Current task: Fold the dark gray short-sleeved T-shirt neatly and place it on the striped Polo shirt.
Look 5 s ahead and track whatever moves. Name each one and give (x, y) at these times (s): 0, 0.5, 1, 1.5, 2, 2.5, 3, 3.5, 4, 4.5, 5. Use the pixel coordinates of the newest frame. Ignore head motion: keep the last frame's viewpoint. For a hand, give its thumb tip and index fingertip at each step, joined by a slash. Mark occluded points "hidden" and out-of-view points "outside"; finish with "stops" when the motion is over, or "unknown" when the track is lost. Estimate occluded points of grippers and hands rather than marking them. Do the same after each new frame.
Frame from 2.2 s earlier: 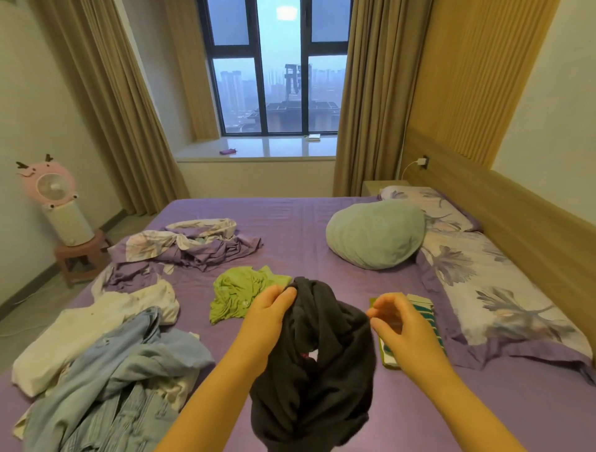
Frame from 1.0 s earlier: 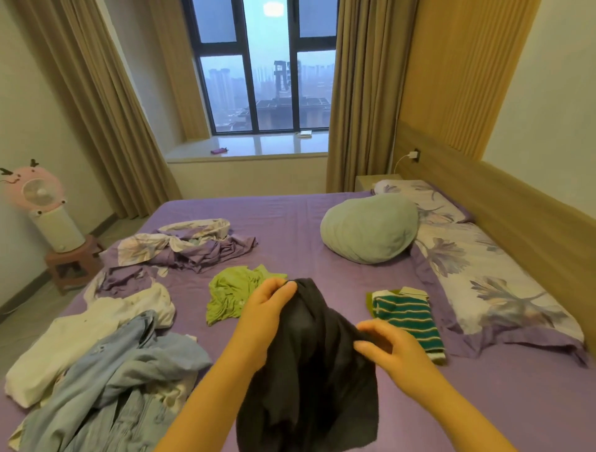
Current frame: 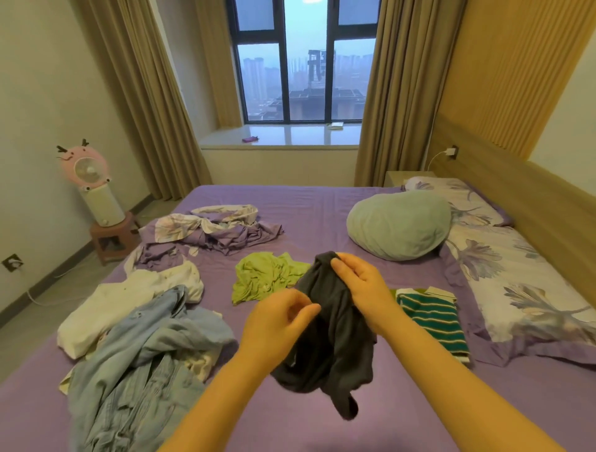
dark gray T-shirt: (332, 331) (347, 337) (343, 299) (318, 346) (319, 317) (373, 334) (320, 327) (305, 326) (348, 343) (329, 334) (350, 328)
left hand: (317, 304)/(311, 304) (341, 277)/(340, 280) (283, 230)/(283, 236) (312, 244)/(311, 248) (304, 234)/(306, 242) (359, 313)/(353, 286) (332, 224)/(329, 236) (282, 236)/(282, 249) (336, 302)/(322, 279) (347, 234)/(354, 233) (350, 238)/(351, 232)
right hand: (330, 259)/(320, 257) (352, 273)/(363, 247) (396, 274)/(389, 261) (342, 284)/(347, 274) (382, 246)/(381, 249) (357, 253)/(342, 265) (355, 283)/(345, 285) (340, 268)/(334, 274) (346, 241)/(334, 248) (360, 244)/(351, 223) (351, 221)/(344, 216)

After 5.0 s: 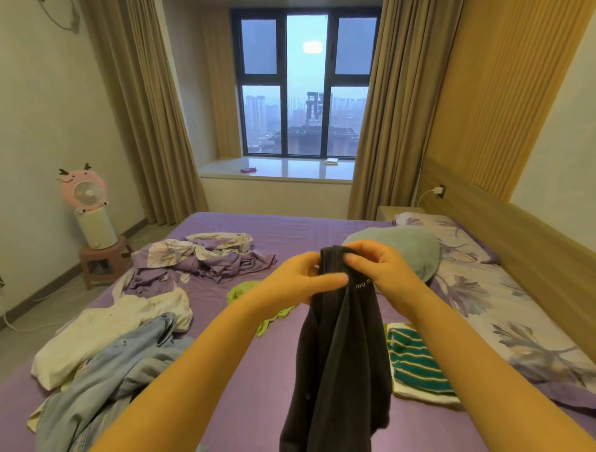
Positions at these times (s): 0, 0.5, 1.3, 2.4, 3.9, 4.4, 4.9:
dark gray T-shirt: (340, 359) (313, 339) (305, 339) (335, 340) (356, 348) (348, 342) (335, 336)
left hand: (341, 270)/(343, 264) (319, 234)/(318, 237) (245, 249)/(237, 251) (310, 250)/(305, 249) (369, 240)/(369, 256) (374, 295)/(343, 283) (321, 268)/(321, 267)
right hand: (342, 254)/(336, 249) (339, 303)/(338, 304) (363, 258)/(353, 259) (360, 267)/(357, 270) (360, 270)/(356, 270) (355, 243)/(353, 260) (354, 261)/(346, 265)

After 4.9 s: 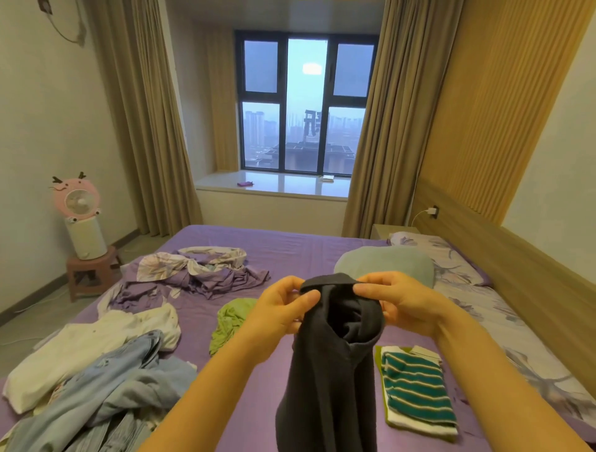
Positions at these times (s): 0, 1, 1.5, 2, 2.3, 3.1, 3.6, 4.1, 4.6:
dark gray T-shirt: (331, 368) (314, 366) (326, 368) (333, 350) (340, 355) (325, 369) (311, 392) (292, 444) outside
left hand: (318, 294)/(317, 293) (315, 301)/(319, 285) (325, 293)/(330, 291) (303, 321)/(300, 326) (299, 294)/(286, 316) (281, 286)/(274, 285) (268, 316)/(258, 324) (256, 331)/(250, 337) (256, 359)/(258, 359)
right hand: (351, 288)/(342, 291) (320, 302)/(305, 301) (331, 287)/(325, 276) (370, 254)/(359, 259) (411, 267)/(401, 269) (415, 281)/(410, 287) (395, 307)/(395, 323) (343, 329)/(353, 344) (326, 373)/(328, 379)

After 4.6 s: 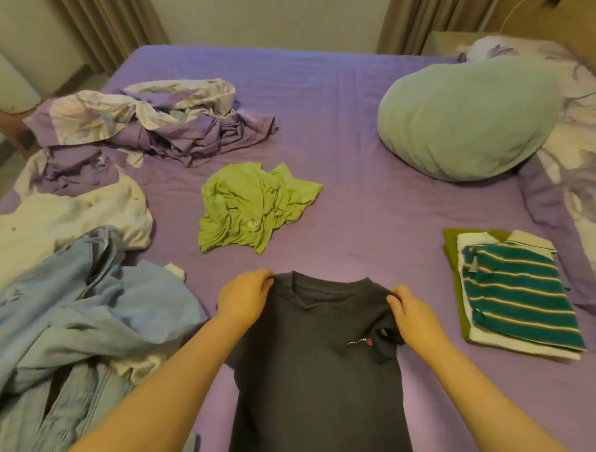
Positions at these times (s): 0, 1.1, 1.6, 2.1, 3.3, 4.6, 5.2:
dark gray T-shirt: (319, 368) (322, 352) (322, 365) (322, 365) (320, 355) (311, 350) (316, 338)
left hand: (270, 276)/(273, 271) (301, 277)/(300, 268) (322, 312)/(312, 287) outside/(295, 442) outside (404, 305)/(391, 270) (410, 306)/(411, 282)
right hand: (389, 295)/(390, 301) (355, 286)/(354, 273) (332, 322)/(337, 297) outside outside (420, 289)/(429, 273) (411, 316)/(432, 295)

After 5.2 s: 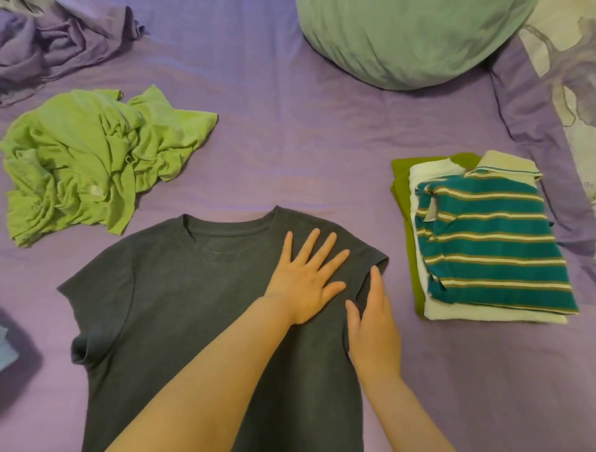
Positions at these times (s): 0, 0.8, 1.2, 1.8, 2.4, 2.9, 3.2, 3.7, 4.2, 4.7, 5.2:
dark gray T-shirt: (223, 340) (229, 359) (230, 376) (232, 365) (211, 361) (246, 359) (244, 383) (244, 383) (244, 383) (240, 369) (245, 338)
left hand: (345, 283)/(347, 246) (310, 286)/(316, 252) (265, 308)/(266, 268) (100, 285)/(73, 253) (115, 254)/(126, 256) (178, 305)/(166, 266) (195, 348)/(188, 300) outside outside outside (194, 414)/(189, 361)
right hand: (347, 295)/(375, 262) (298, 351)/(318, 308) (293, 344)/(308, 303) (133, 330)/(140, 285) (160, 301)/(178, 259) (208, 342)/(227, 300) (207, 371)/(225, 318) outside outside outside (263, 396)/(270, 358)

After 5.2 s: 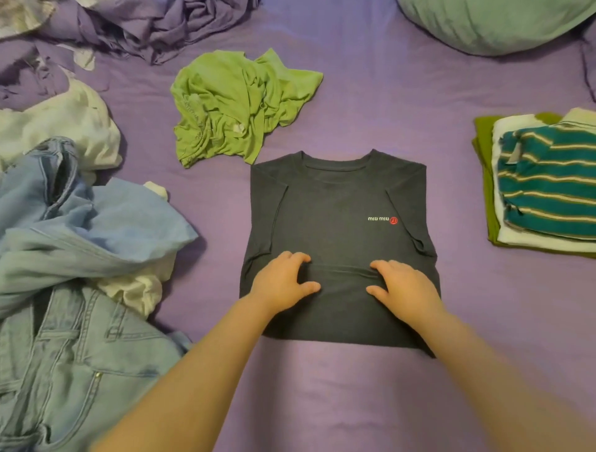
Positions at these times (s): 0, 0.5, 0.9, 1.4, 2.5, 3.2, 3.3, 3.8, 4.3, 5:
dark gray T-shirt: (340, 252) (342, 246) (339, 240) (340, 228) (338, 220) (338, 220) (336, 220) (323, 209) (306, 220) (300, 222)
left hand: (320, 283)/(309, 254) (289, 252)/(294, 239) (282, 223)/(255, 203) (255, 177)/(258, 177) (355, 219)/(341, 202) (436, 296)/(426, 252) (432, 293)/(426, 256) (363, 227)/(363, 220) (309, 232)/(286, 232) (253, 235)/(254, 240)
right hand: (366, 280)/(368, 259) (394, 248)/(397, 250) (409, 229)/(425, 211) (428, 181)/(431, 179) (423, 215)/(440, 204) (415, 190)/(441, 161) (416, 190)/(446, 161) (392, 166)/(415, 123) (321, 189)/(293, 174) (262, 170)/(254, 162)

